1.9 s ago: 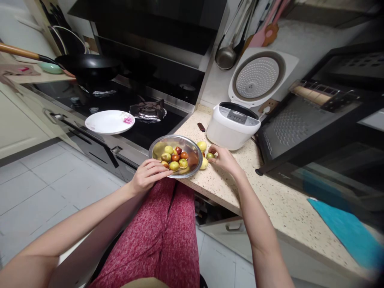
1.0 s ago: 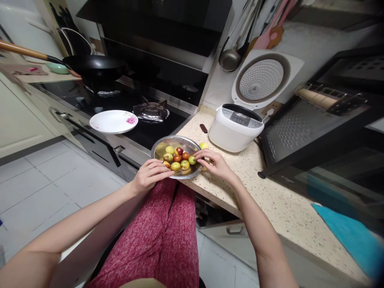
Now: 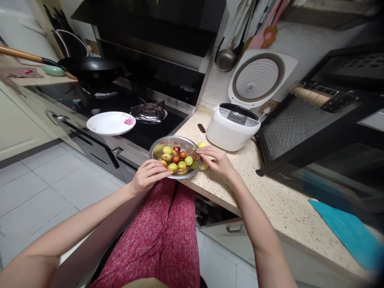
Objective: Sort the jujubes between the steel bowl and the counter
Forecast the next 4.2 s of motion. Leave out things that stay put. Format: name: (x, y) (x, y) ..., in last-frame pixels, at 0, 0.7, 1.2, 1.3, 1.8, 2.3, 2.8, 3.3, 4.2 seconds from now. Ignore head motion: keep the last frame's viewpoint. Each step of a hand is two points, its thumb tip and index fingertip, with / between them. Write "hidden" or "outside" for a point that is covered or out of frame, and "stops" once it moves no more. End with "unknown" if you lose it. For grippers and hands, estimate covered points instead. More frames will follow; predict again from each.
yellow jujube with brown patch: hidden (211, 161) (203, 153) (200, 153) (187, 168) (180, 171) stops
right hand: (201, 156)/(193, 155) (211, 165)/(207, 161) (203, 158)/(199, 148) (201, 159)/(196, 149) (197, 163)/(190, 162) (189, 174)/(177, 171) (188, 171)/(178, 168) (206, 149)/(199, 145) (204, 148)/(201, 137)

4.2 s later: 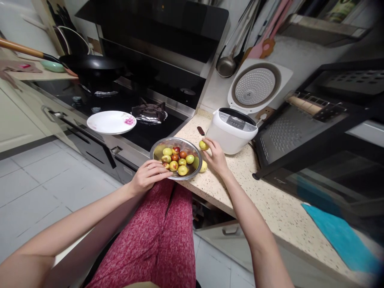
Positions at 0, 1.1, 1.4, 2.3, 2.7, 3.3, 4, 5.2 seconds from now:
steel bowl: (176, 158) (175, 159) (175, 159) (176, 158) (176, 158) (177, 158) (187, 155) (188, 156)
large yellow-green fruit: (203, 145) (179, 152) (179, 152) (190, 146) stops
large yellow fruit: (203, 166) (203, 166) (203, 166) (203, 166) (204, 165) (200, 148) (190, 159) (185, 156)
left hand: (161, 176)/(173, 173) (163, 178)/(174, 173) (162, 178)/(174, 173) (162, 177)/(172, 173) (162, 176)/(172, 173) (164, 177)/(175, 173) (174, 172)/(185, 168) (173, 171)/(184, 168)
right hand: (204, 151)/(201, 140) (183, 159)/(180, 148) (183, 158)/(178, 145) (206, 158)/(199, 154) (200, 169)/(198, 165) (201, 152)/(196, 144) (189, 165)/(185, 155) (188, 161)/(181, 151)

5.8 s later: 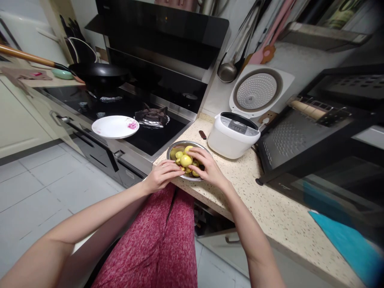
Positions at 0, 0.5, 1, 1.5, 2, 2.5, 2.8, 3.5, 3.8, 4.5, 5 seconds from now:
steel bowl: (189, 160) (190, 161) (190, 160) (193, 161) (198, 155) (200, 149) (201, 146) (205, 146) (208, 145) (220, 147) (237, 171)
small green jujube: (191, 163) (191, 163) (191, 163) (191, 163) (206, 151) (211, 147) (209, 147) (206, 148) (205, 150) (206, 155) (206, 155)
yellow jujube with brown patch: (184, 174) (184, 174) (184, 174) (184, 174) (202, 163) (204, 158) (202, 158) (202, 159) stops
large yellow-green fruit: (189, 150) (189, 150) (189, 150) (189, 150) (189, 146) (182, 146) (179, 146) (179, 146) (181, 148) hidden hidden
large yellow fruit: (186, 160) (187, 160) (187, 160) (187, 160) (186, 157) (184, 154) (180, 154) (180, 152) (181, 153) hidden hidden
pile of red and green jujubes: (181, 160) (181, 160) (181, 160) (181, 160) (196, 156) (196, 151) (193, 151) (192, 153) stops
left hand: (175, 176)/(186, 173) (174, 177)/(185, 173) (170, 168)/(178, 160) (182, 165)/(184, 148) (195, 169)/(192, 142) (195, 165)/(188, 140) (193, 164)/(188, 141) (193, 162)/(188, 141) (193, 163)/(190, 143) (191, 167)/(191, 146) (190, 168)/(191, 145)
right hand: (190, 165)/(185, 153) (209, 149)/(205, 146) (208, 152)/(205, 149) (204, 159)/(204, 162) (212, 151)/(207, 147) (213, 140)/(211, 135) (213, 135)/(210, 132) (214, 134)/(211, 133) (216, 132)/(214, 131) (228, 134)/(225, 132) (259, 169)/(256, 161)

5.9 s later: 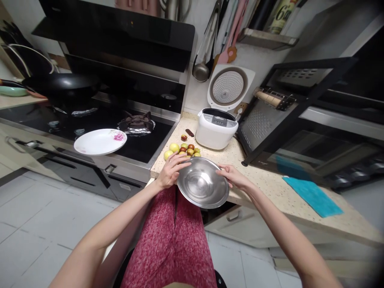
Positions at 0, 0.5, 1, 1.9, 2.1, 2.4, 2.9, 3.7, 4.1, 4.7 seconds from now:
steel bowl: (202, 182) (205, 182) (210, 177) (213, 173) stops
yellow-green jujube: hidden (197, 151) (197, 151) (213, 152) (209, 161) (208, 166) stops
half red, half yellow jujube: (184, 137) (184, 137) (184, 137) (184, 137) (184, 137) (184, 137) (184, 137) (184, 136) (190, 139) (205, 146)
left hand: (178, 175)/(192, 165) (179, 173)/(189, 175) (186, 171)/(193, 174) (195, 166)/(199, 166) (194, 170)/(201, 164) (192, 179)/(200, 168) stops
right hand: (215, 171)/(211, 169) (201, 146)/(198, 145) (199, 153)/(194, 150) (215, 157)/(210, 153) (211, 164)/(206, 163) (208, 168)/(205, 169) (209, 170)/(206, 168) (187, 139)/(180, 136) (185, 139)/(181, 140) (207, 153)/(200, 148)

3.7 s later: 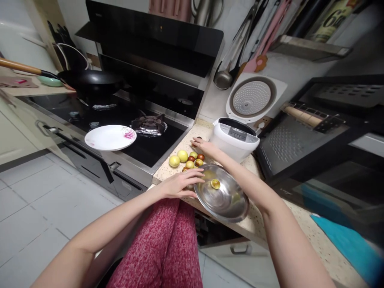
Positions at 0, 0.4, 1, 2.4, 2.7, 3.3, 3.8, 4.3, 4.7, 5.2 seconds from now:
steel bowl: (220, 193) (220, 193) (219, 192) (221, 192) (220, 191) (226, 190) (227, 191) (229, 191) (229, 191) (226, 192)
half red, half yellow jujube: (194, 143) (201, 148) (217, 161) (231, 190) stops
red mottled jujube: hidden hidden hidden hidden hidden (188, 173) (195, 170) (221, 185) (229, 178) (229, 196)
left hand: (198, 200)/(206, 184) (198, 200)/(206, 185) (197, 198)/(205, 185) (196, 198)/(204, 186) (195, 191)/(203, 183) (192, 177)/(194, 170) (193, 175)/(194, 170) (209, 191)/(219, 190) (208, 199)/(217, 192) (204, 201)/(216, 204)
right hand: (197, 147)/(190, 143) (195, 147)/(190, 147) (217, 168)/(210, 161) (223, 173)/(221, 172) (221, 172)/(215, 167) (228, 172)/(219, 166) (225, 170)/(217, 166) (210, 191)/(205, 181) (224, 184)/(220, 174) (227, 201)/(220, 195)

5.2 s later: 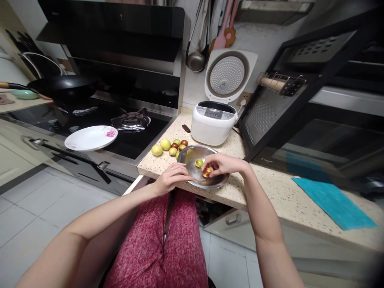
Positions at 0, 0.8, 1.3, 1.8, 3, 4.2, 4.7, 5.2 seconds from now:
red mottled jujube: (208, 171) (209, 179) stops
greenish jujube: hidden (173, 151) (173, 153) (182, 151) (194, 152) (194, 170) stops
small yellowish jujube: hidden hidden hidden hidden hidden (175, 152) (178, 150) (192, 161)
left hand: (184, 179)/(195, 180) (169, 154)/(175, 144) (175, 160)/(180, 150) (181, 160)/(188, 154) (191, 158)/(199, 153) (177, 156)/(180, 150) (179, 155)/(184, 148) (189, 167)/(197, 161)
right hand: (208, 177)/(203, 173) (201, 157)/(196, 150) (207, 157)/(193, 149) (204, 158)/(191, 153) (194, 157)/(193, 153) (196, 175)/(193, 170) (192, 165)/(189, 158) (192, 166)/(190, 157)

